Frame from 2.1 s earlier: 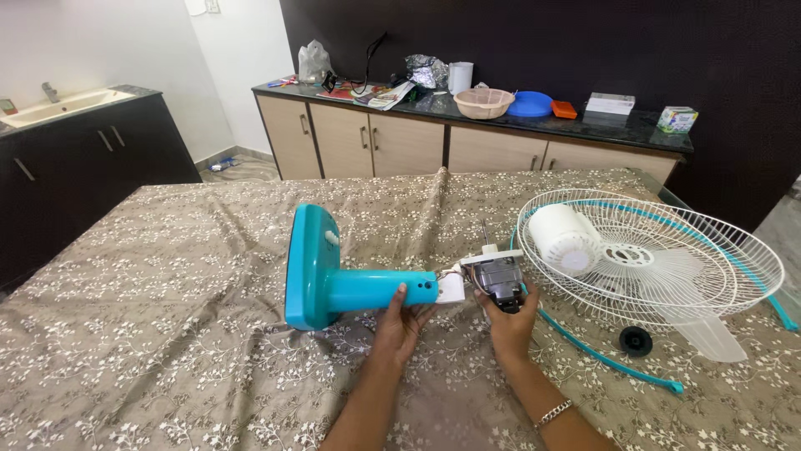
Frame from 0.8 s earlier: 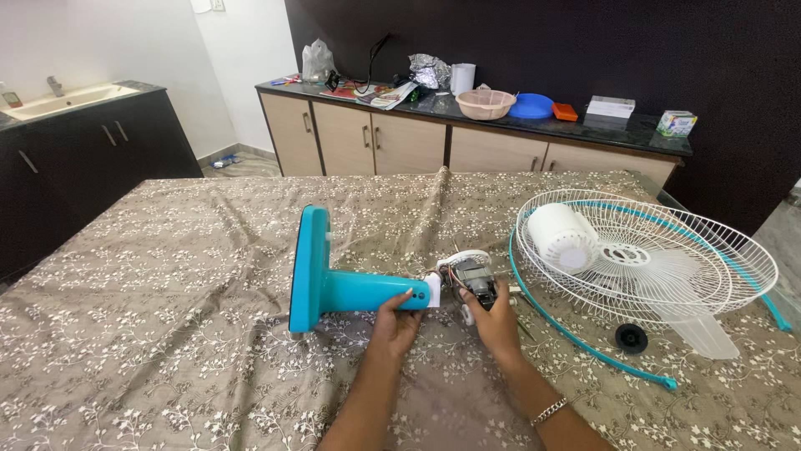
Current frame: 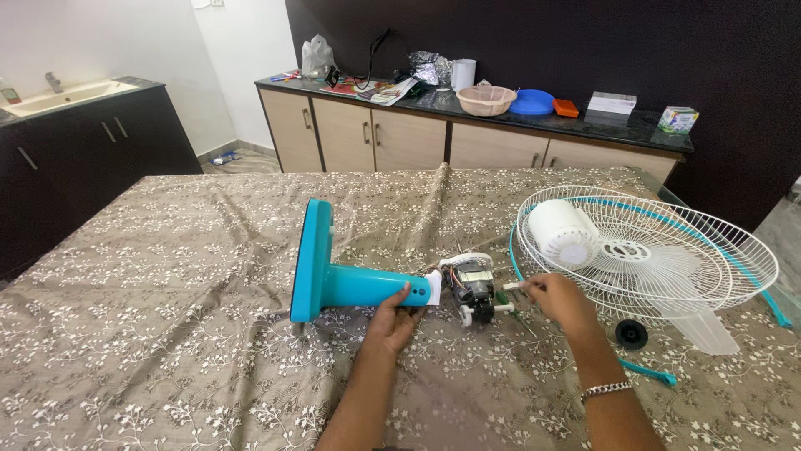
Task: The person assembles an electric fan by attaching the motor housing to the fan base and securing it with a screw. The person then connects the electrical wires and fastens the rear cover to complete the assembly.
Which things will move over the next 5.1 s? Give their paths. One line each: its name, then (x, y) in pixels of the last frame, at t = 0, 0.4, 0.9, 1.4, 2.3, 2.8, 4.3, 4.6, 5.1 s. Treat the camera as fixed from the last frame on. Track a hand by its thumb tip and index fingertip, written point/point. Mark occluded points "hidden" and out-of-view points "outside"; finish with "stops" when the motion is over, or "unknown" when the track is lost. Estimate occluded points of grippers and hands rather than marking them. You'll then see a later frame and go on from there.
small metal screw: hidden hidden hidden hidden (433, 309) (439, 309) (443, 306) stops
left hand: (407, 288)/(405, 285) (412, 288)/(410, 286) (414, 290)/(408, 307) (437, 321)/(435, 320) (431, 311)/(432, 302) (438, 317)/(438, 309) (439, 312)/(440, 304) (439, 314)/(438, 295) (439, 312)/(429, 287)
right hand: (524, 289)/(527, 295) (529, 300)/(531, 290) (531, 301)/(532, 296) (519, 284)/(526, 279) (445, 312)/(442, 309) (448, 313)/(449, 311) (449, 307)/(449, 303) (453, 303)/(454, 314) (449, 303)/(449, 311)

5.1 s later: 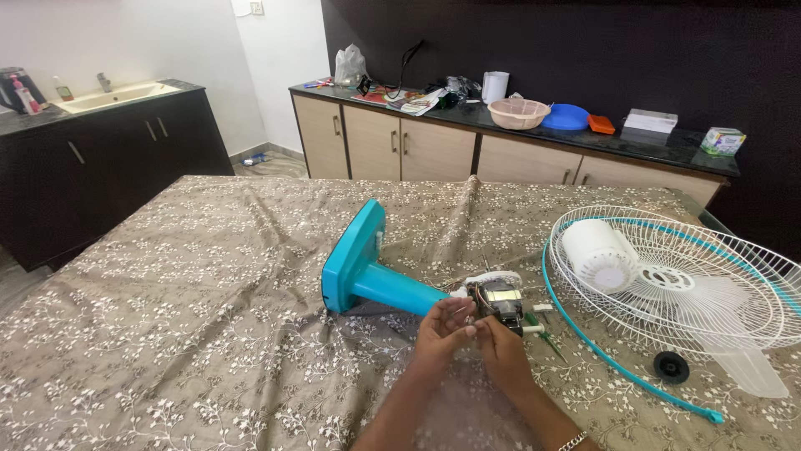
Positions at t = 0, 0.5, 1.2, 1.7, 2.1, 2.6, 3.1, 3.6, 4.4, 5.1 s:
left hand: (468, 331)/(458, 304) (473, 323)/(463, 297) (469, 330)/(464, 307) (467, 328)/(470, 320) (458, 320)/(461, 315) (465, 326)/(464, 321) stops

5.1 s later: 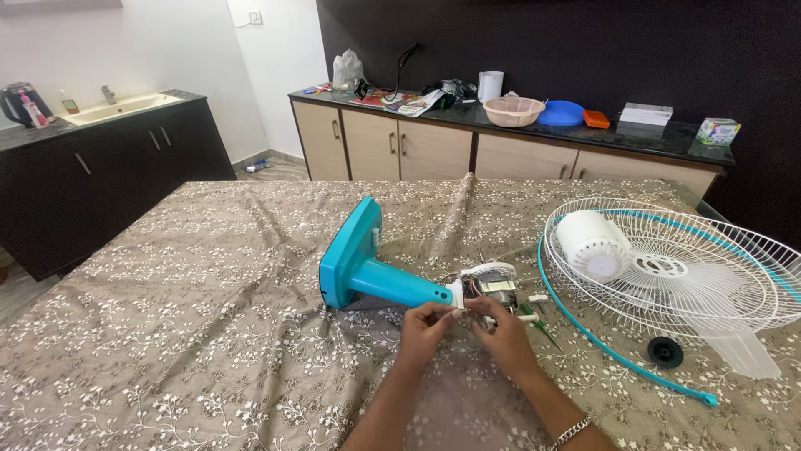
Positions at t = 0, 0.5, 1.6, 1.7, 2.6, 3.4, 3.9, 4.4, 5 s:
right hand: (469, 321)/(469, 303) (465, 322)/(466, 312) (464, 327)/(461, 315) (466, 325)/(464, 315) (467, 324)/(466, 314) (464, 332)/(461, 323) (467, 328)/(466, 318) (470, 325)/(470, 318) (483, 310)/(475, 303)

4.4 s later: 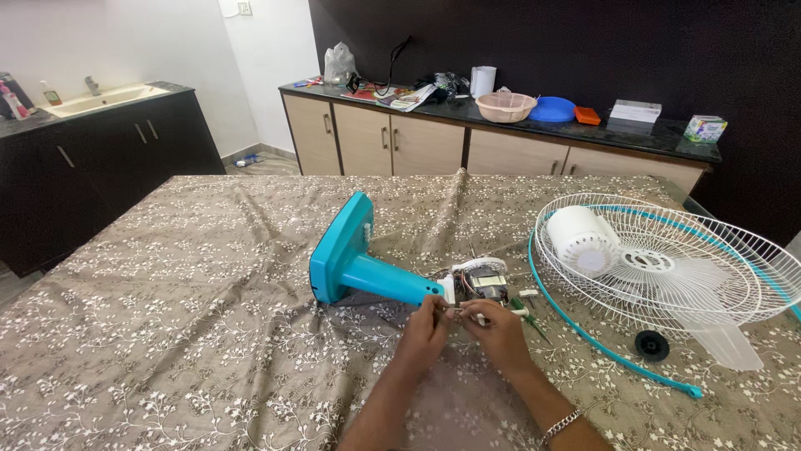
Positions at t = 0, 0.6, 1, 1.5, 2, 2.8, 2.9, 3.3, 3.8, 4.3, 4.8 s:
white wing knob bolt: (528, 293) (528, 293) (528, 293) (528, 293) (528, 293) (528, 293) (528, 293) (529, 293) (530, 292) (525, 293) (538, 258)
left hand: (451, 311)/(446, 309) (444, 305)/(437, 305) (453, 319)/(448, 313) (455, 324)/(453, 315) (405, 287)/(371, 296) (420, 287)/(416, 288) (421, 290)/(418, 290) (422, 298)/(422, 295) (421, 292)/(426, 291) stops
right hand: (463, 320)/(463, 312) (476, 305)/(469, 297) (471, 304)/(460, 319) (462, 310)/(456, 313) (468, 305)/(458, 308) (536, 285)/(535, 288) (538, 282)/(542, 291) (546, 283)/(545, 283) (536, 301)/(537, 277) (533, 298)/(527, 288) (541, 259)/(542, 269)

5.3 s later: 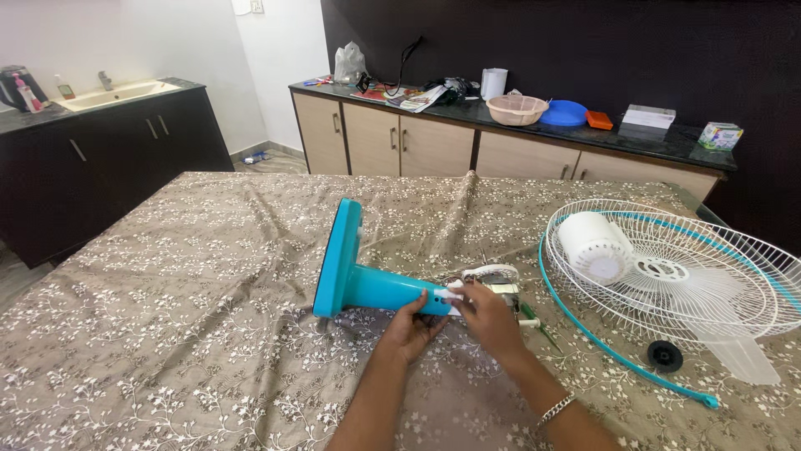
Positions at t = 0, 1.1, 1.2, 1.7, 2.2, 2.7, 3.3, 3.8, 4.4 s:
right hand: (451, 300)/(453, 288) (441, 310)/(449, 302) (435, 319)/(452, 301) (434, 314)/(451, 289) (429, 312)/(452, 296) (429, 311)/(452, 299) (451, 324)/(449, 283) (454, 321)/(457, 276) (454, 318)/(459, 278)

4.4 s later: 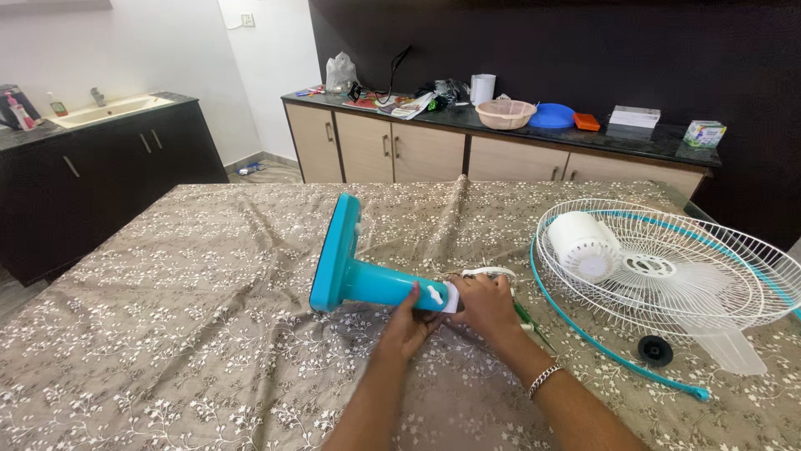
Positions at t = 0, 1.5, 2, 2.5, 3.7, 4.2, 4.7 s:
right hand: (450, 319)/(454, 279) (458, 286)/(459, 283) (454, 292)/(461, 291) (453, 326)/(450, 325) (461, 301)/(464, 293) (452, 292)/(447, 289) (444, 299)/(444, 291)

